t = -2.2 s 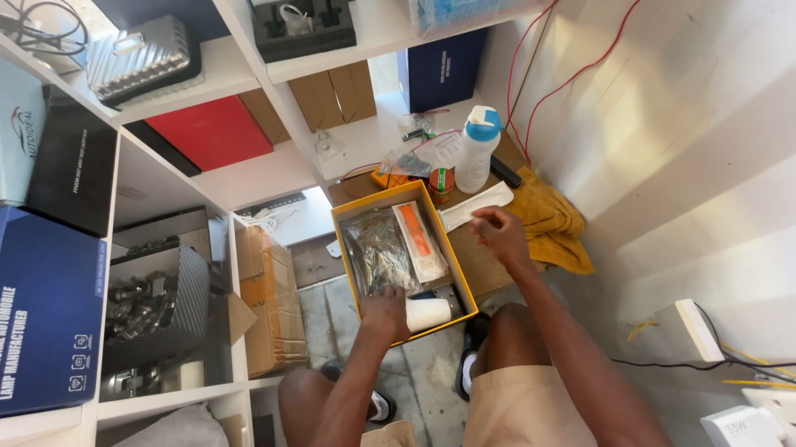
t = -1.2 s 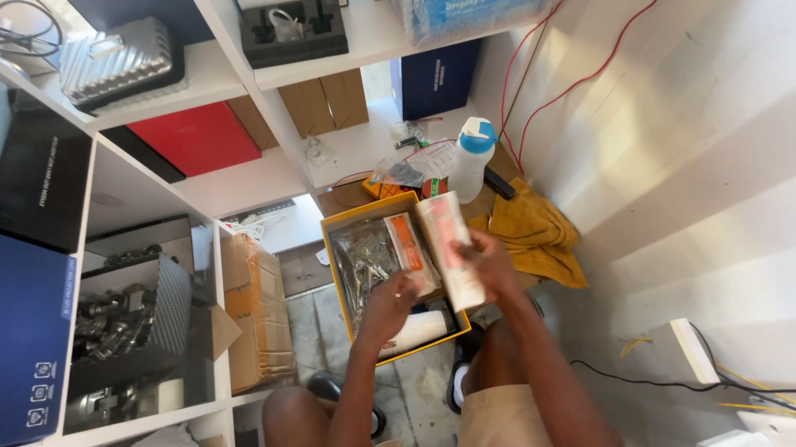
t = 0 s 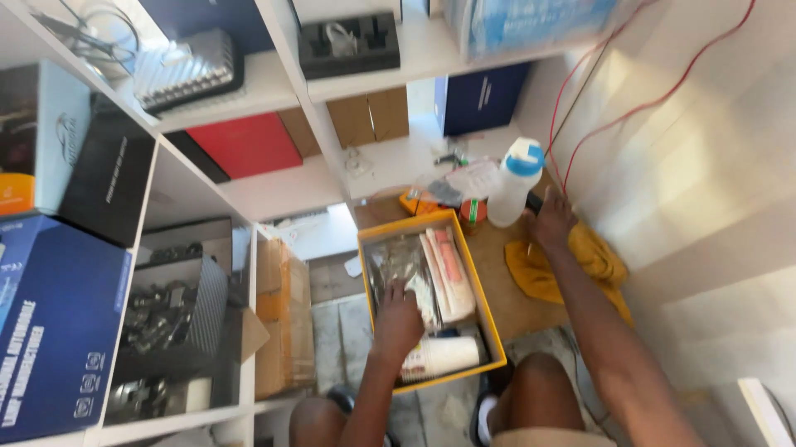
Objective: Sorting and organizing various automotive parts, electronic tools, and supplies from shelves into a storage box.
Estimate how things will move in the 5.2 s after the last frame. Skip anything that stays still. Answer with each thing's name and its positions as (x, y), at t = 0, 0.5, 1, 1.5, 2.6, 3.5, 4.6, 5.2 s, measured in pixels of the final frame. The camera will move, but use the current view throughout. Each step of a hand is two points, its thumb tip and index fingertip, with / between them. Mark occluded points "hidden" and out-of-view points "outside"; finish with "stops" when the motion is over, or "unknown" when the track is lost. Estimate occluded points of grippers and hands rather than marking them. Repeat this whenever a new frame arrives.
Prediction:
long slim black box: (534, 204) (546, 210) (418, 251) (406, 238) (397, 243) stops
long white packet: (353, 266) (353, 266) (353, 266) (353, 266) (371, 250) (370, 271) (457, 304) (439, 260)
long white packet: hidden (347, 272) (347, 272) (347, 272) (358, 261) (363, 278) (413, 309) (403, 300)
left hand: (419, 314)/(412, 296) (414, 310)/(411, 288) (379, 299)/(363, 268) (391, 314)/(372, 283) (369, 267)/(366, 254) (366, 298)/(363, 299) (442, 309)/(419, 302) (412, 315)/(402, 284)
right hand: (525, 209)/(552, 186) (552, 224)/(561, 230) (458, 258)/(450, 241) (438, 241)/(437, 227) (477, 239)/(476, 244) (495, 267)/(494, 265) (465, 298)/(469, 282) (442, 288)/(438, 262)

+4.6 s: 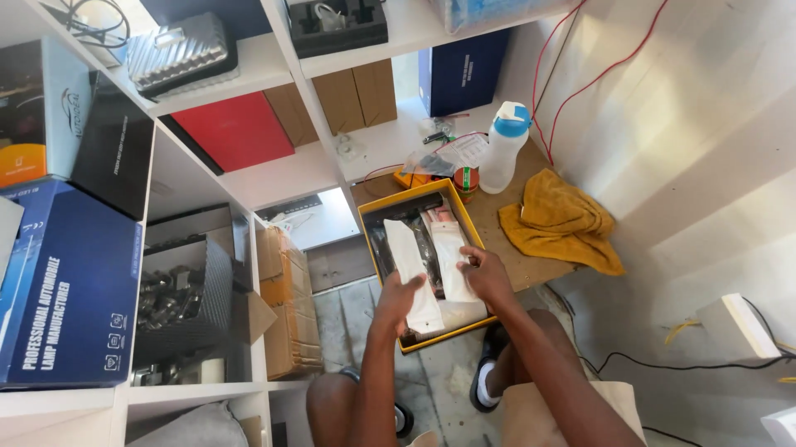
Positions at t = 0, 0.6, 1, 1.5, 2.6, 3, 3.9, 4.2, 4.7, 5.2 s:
long white packet: (453, 262) (434, 219) (438, 236) stops
long white packet: (412, 273) (401, 262) (434, 247) (439, 240) (436, 255) stops
clear plastic bag: (425, 164) (425, 164) (425, 164) (425, 164) (425, 164) (421, 170) (392, 237) (330, 240) (339, 228) (341, 218)
orange multimeter with leads: (413, 178) (413, 178) (413, 178) (413, 178) (413, 178) (413, 178) (413, 178) (412, 180) (412, 176) (423, 125)
left hand: (439, 269)/(416, 269) (412, 276)/(400, 250) (432, 252)/(432, 255) (443, 261)/(439, 238) (369, 288)/(363, 259) (366, 285)/(352, 245) (377, 240)/(377, 233) (329, 238)/(323, 233) (333, 238)/(346, 239) (342, 235)/(320, 225)
right hand: (459, 263)/(462, 248) (436, 255)/(431, 231) (440, 257)/(445, 239) (423, 292)/(449, 314) (387, 169)/(403, 183) (432, 179)/(435, 171) (410, 160)/(414, 153) (399, 196)/(420, 166) (402, 185)/(415, 164) (418, 102)/(417, 116)

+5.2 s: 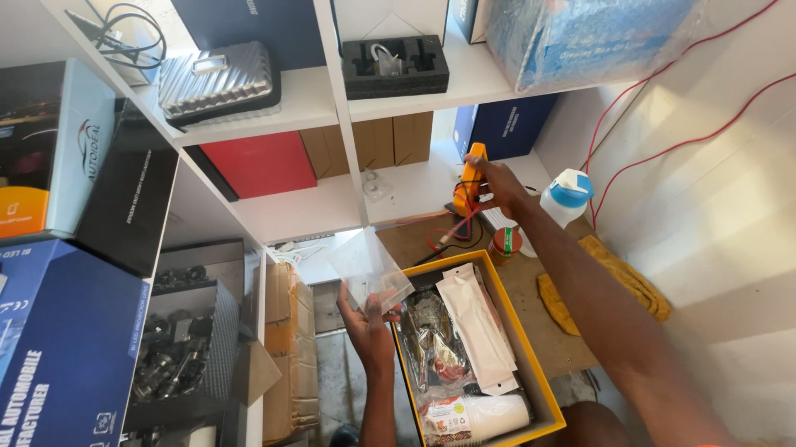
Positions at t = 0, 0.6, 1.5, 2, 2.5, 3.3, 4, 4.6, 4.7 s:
clear plastic bag: (369, 271) (364, 268) (403, 208) (434, 174) (462, 165) (498, 239) (444, 321) (423, 336) (385, 328)
orange multimeter with leads: (470, 179) (475, 132) hidden hidden hidden (662, 264) (486, 298) (449, 309) (448, 310)
left hand: (372, 296)/(348, 280) (375, 300)/(379, 276) (475, 258)/(433, 220) (492, 214)/(463, 179) (479, 185)/(481, 198) (444, 205)/(462, 212) (436, 318)/(436, 329) (460, 355)/(414, 354) (429, 348)/(399, 353)
right hand: (470, 157)/(464, 168) (467, 88)/(465, 121) unknown

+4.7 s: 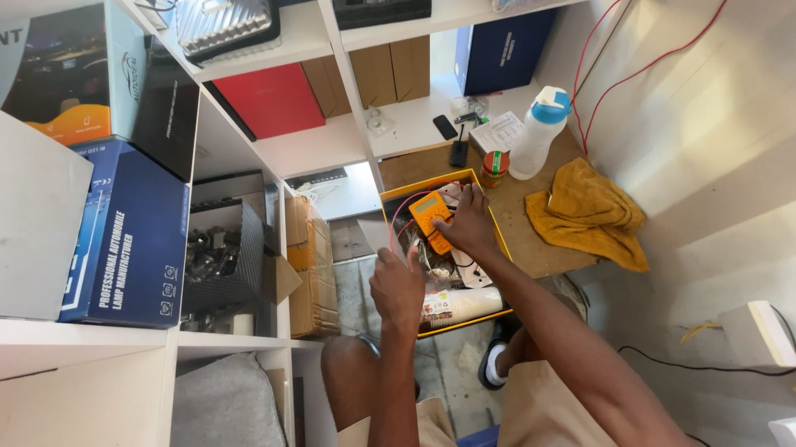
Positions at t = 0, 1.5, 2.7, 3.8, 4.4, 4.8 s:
clear plastic bag: (379, 236) (423, 223) (414, 227) (414, 227) hidden hidden
orange multimeter with leads: (434, 221) (466, 247) (476, 256) stops
white box with printed table: (499, 133) (499, 133) (505, 126) (418, 187) (412, 227) (418, 222)
left hand: (418, 254)/(394, 259) (440, 257)/(440, 239) (404, 226)/(412, 208) (458, 273)/(446, 254) (426, 268)/(424, 239) (454, 252)/(434, 229)
right hand: (431, 222)/(466, 188) (469, 256)/(476, 226) (465, 145)/(476, 126) (429, 213)/(407, 154) (426, 252)/(399, 211) (499, 184)/(480, 155)

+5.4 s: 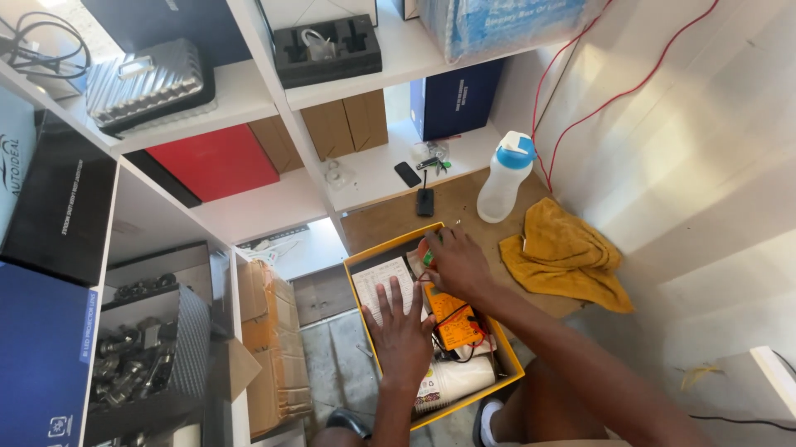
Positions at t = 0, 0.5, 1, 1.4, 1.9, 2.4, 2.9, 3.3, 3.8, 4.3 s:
red jar with green label: (429, 257) (438, 250) (446, 260) stops
bunch of tape rolls and green clip: (433, 153) (433, 153) (433, 153) (432, 146) (428, 145) (377, 157) (379, 150) (367, 153) (344, 161) (346, 170)
left hand: (433, 315)/(418, 282) (424, 296)/(400, 274) (301, 281)/(314, 280) (325, 266)/(340, 266) (337, 257)/(349, 251) (350, 249)/(358, 245) (350, 247)/(355, 240) (348, 248)/(353, 242) (348, 244)/(356, 241) (351, 250)/(358, 246)
right hand: (424, 272)/(429, 233) (433, 232)/(448, 201) (398, 197)/(432, 169) (417, 151)/(435, 139) (418, 149)/(429, 140) (380, 151)/(382, 144) (388, 143)/(389, 136) (376, 151)/(373, 140) (331, 164)/(355, 144) (334, 182)/(341, 157)

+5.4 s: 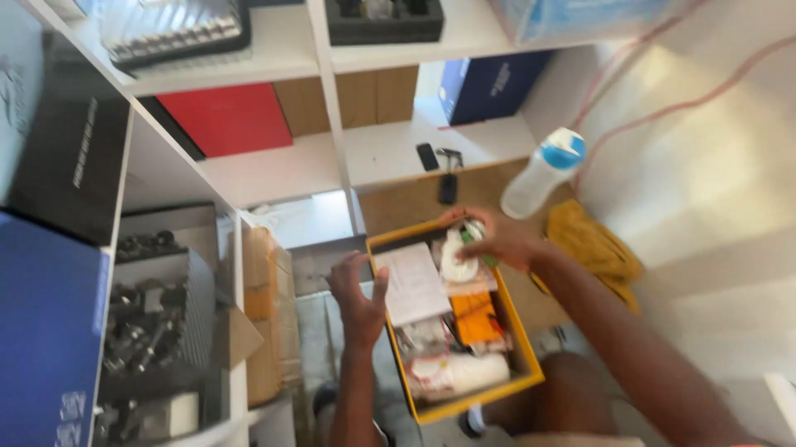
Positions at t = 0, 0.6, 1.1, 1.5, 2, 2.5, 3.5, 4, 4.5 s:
bunch of tape rolls and green clip: (463, 252) (459, 350) (482, 340) (478, 342) (460, 343) stops
small black electronic device: (448, 187) (448, 187) (448, 187) (455, 176) (515, 189) (463, 142) (423, 153) (437, 130) (474, 277)
flat black cover: (427, 156) (427, 156) (427, 156) (427, 156) (427, 156) (427, 156) (426, 167) (429, 135) (462, 282)
left hand: (387, 268)/(372, 257) (476, 377)/(476, 337) (490, 373)/(486, 324) (502, 365)/(486, 320) (455, 294)/(455, 284) (342, 281)/(344, 276) (344, 245)/(352, 241) (347, 242)/(354, 237) (359, 254)/(362, 250)
right hand: (451, 262)/(443, 224) (474, 350)/(475, 300) (488, 197)/(489, 192) (443, 191)/(455, 170) (499, 184)/(499, 182) (454, 152)/(458, 147) (411, 161)/(442, 149) (425, 129)/(437, 135) (475, 305)/(454, 267)

